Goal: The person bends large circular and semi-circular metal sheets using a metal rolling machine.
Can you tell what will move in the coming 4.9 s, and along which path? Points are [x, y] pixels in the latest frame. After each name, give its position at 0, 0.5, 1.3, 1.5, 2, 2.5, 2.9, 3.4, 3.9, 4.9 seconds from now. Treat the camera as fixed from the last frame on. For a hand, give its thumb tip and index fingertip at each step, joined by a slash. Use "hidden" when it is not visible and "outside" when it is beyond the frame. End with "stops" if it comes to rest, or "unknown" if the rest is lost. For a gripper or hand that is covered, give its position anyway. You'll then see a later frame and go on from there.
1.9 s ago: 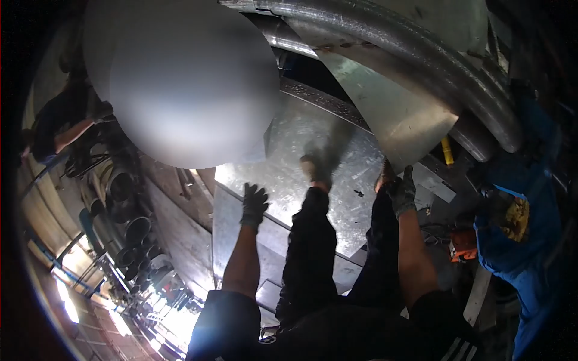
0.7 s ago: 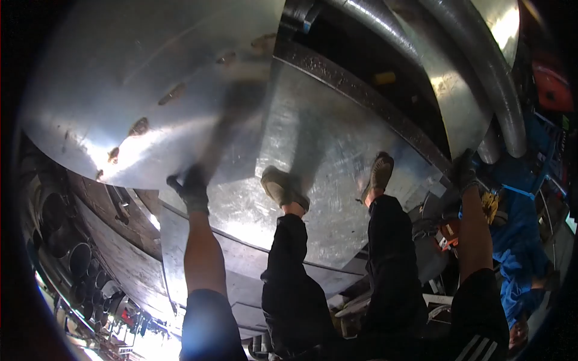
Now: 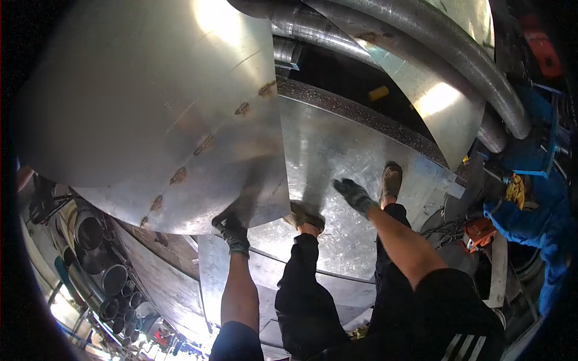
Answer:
large curved metal sheet with welded seams: [172, 99] [175, 127] [158, 122] [161, 123] [167, 123] [158, 112] [142, 90] [146, 95] [149, 89] [158, 102]
left hand: [215, 219]/[233, 207] [215, 224]/[225, 218] [232, 243]/[247, 231] [228, 238]/[244, 227] [224, 236]/[252, 216] [216, 235]/[237, 220] [213, 232]/[237, 215] [210, 228]/[232, 212] [208, 222]/[232, 208] [233, 229]/[225, 217]
right hand: [334, 191]/[336, 180] [276, 162]/[277, 168] [258, 176]/[257, 188] [254, 173]/[252, 184] [246, 189]/[254, 182] [305, 186]/[300, 179] [470, 160]/[460, 165] [459, 164]/[446, 172] stops

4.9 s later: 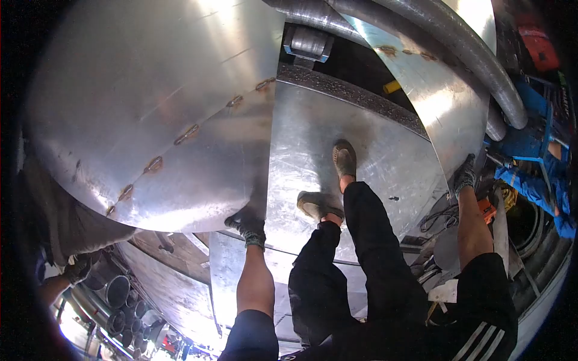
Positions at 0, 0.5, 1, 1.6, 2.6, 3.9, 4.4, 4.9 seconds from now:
large curved metal sheet with welded seams: [167, 95] [152, 116] [154, 120] [172, 120] [141, 96] [156, 68] [142, 99] [136, 91]
left hand: [252, 228]/[244, 217] [231, 217]/[248, 204] [269, 227]/[251, 217] [265, 226]/[257, 217] [60, 155]/[47, 160] [70, 136]/[52, 136] [64, 129]/[47, 136] [68, 123]/[52, 124]
right hand: [473, 154]/[461, 159] [471, 154]/[457, 158] [466, 157]/[459, 159] [383, 172]/[377, 177] [259, 152]/[257, 156] [260, 166]/[257, 146] [260, 172]/[258, 153] [260, 167]/[259, 151]

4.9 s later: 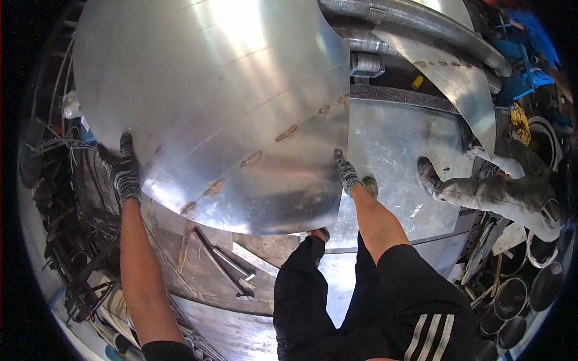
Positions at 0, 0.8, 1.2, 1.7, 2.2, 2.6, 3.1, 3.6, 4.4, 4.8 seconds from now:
large curved metal sheet with welded seams: [217, 99] [230, 64] [244, 43] [242, 40] [228, 56] [215, 62] [219, 52] [216, 57] [214, 58] [218, 49]
left hand: [128, 135]/[100, 144] [121, 124]/[92, 133] [127, 121]/[98, 127] [120, 107]/[94, 111] [120, 101]/[94, 104] [119, 97]/[92, 100] [118, 90]/[93, 91] [117, 83]/[93, 84] [116, 73]/[91, 74] [115, 67]/[91, 67]
right hand: [340, 163]/[336, 149] [330, 164]/[333, 155] [334, 168]/[332, 154] [331, 170]/[329, 156] [325, 167]/[325, 155] [324, 168]/[327, 157] [323, 172]/[319, 161] [321, 171]/[316, 160] [320, 168]/[318, 156] [319, 165]/[317, 154]

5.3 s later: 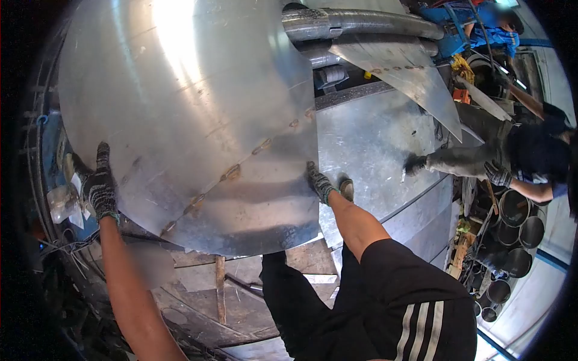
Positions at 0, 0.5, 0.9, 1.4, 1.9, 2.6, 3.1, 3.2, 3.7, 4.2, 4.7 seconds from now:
large curved metal sheet with welded seams: [190, 108] [190, 111] [190, 113] [194, 114] [189, 124] [177, 142] [190, 129] [185, 130] [197, 106] stops
left hand: [102, 148]/[71, 155] [102, 147]/[75, 154] [104, 142]/[74, 149] [104, 140]/[74, 143] [100, 134]/[68, 138] [86, 140]/[59, 139] [73, 133]/[44, 135] [65, 192]/[51, 190] [292, 249]/[284, 242] [299, 245]/[280, 236] [293, 238]/[278, 232]
right hand: [310, 175]/[307, 166] [314, 176]/[309, 166] [310, 173]/[305, 164] [315, 179]/[307, 171] [305, 168]/[302, 174] [299, 169]/[290, 177] [302, 166]/[298, 167] [303, 166]/[302, 166] [300, 169]/[301, 167] [302, 169]/[290, 177] [324, 169]/[317, 162]

